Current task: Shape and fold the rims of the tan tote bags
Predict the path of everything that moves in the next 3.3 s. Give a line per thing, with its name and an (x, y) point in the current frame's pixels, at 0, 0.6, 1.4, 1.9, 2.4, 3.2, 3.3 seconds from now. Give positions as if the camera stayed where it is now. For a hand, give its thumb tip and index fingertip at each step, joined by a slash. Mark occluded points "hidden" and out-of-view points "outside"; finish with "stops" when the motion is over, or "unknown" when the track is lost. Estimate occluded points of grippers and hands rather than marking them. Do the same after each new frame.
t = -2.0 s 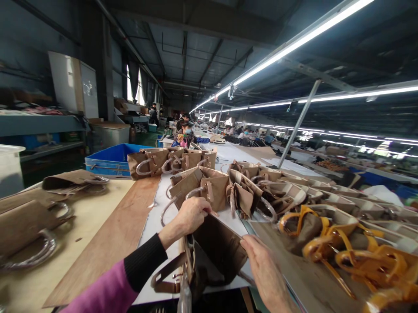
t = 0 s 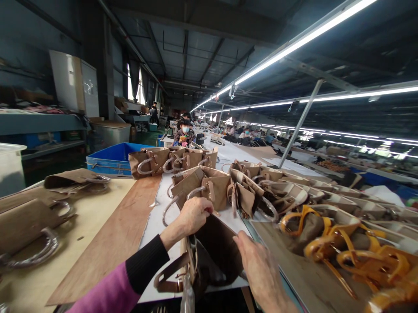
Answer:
right hand: (236, 237)/(240, 247) (238, 242)/(239, 251) (237, 245)/(237, 255) (237, 245)/(236, 254) (237, 246)/(236, 256) stops

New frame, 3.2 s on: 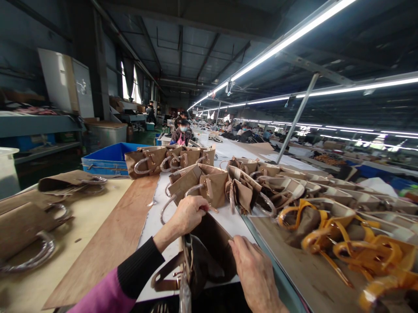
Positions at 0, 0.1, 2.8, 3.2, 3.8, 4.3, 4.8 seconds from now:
tan tote bag: (203, 250) (203, 251) hidden (207, 251) (201, 243) stops

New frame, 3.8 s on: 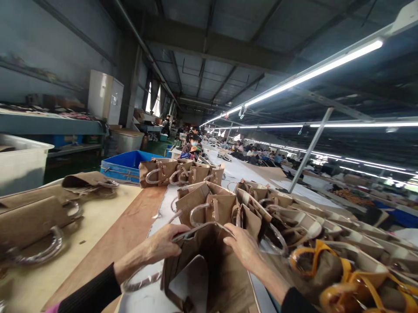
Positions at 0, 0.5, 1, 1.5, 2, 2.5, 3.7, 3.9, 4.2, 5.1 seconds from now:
tan tote bag: (206, 270) (207, 271) (205, 268) (197, 270) (198, 270) (197, 268) (200, 266) (200, 263) stops
left hand: (176, 255)/(195, 242) (177, 245)/(186, 241) (176, 241)/(181, 238) (178, 245)/(184, 228) (178, 241)/(185, 228) (175, 236)/(183, 235) (184, 233)/(188, 239) (182, 231)/(188, 228) (182, 233)/(188, 224) (187, 229)/(193, 233)
right hand: (230, 240)/(226, 236) (224, 233)/(229, 242) (223, 234)/(232, 242) (205, 237)/(194, 227) (200, 234)/(192, 235) (198, 241)/(191, 248) (201, 230)/(195, 232) (203, 227)/(196, 228) (205, 224)/(200, 229) (206, 226)/(201, 228)

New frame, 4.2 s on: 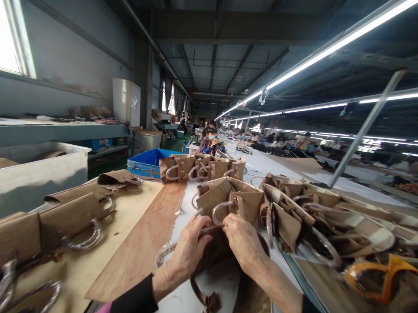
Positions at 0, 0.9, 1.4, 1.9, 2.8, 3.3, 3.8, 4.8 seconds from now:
tan tote bag: (227, 271) (230, 274) (229, 274) (228, 271) (235, 275) (250, 301) (241, 309) outside
left hand: (204, 236)/(211, 227) (210, 234)/(217, 238) (206, 233)/(212, 228) (208, 232)/(212, 235) (224, 234)/(222, 235) (215, 248)/(217, 253) (211, 253)/(209, 261) (216, 261)/(212, 263)
right hand: (231, 228)/(225, 233) (231, 229)/(226, 232) (232, 226)/(227, 232) (232, 225)/(228, 232) (259, 258)/(267, 223) (289, 275)/(275, 270) (272, 272)/(259, 252) (246, 251)/(248, 259)

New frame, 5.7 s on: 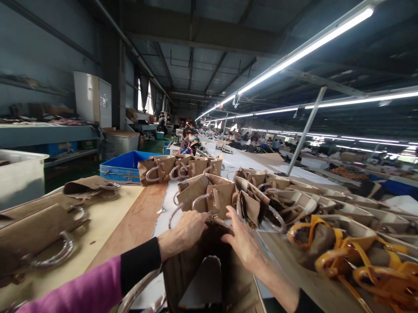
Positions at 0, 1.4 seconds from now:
tan tote bag: (210, 268) (220, 269)
left hand: (205, 226)/(205, 227) (211, 231)/(211, 236)
right hand: (227, 235)/(224, 214) (230, 230)/(231, 234)

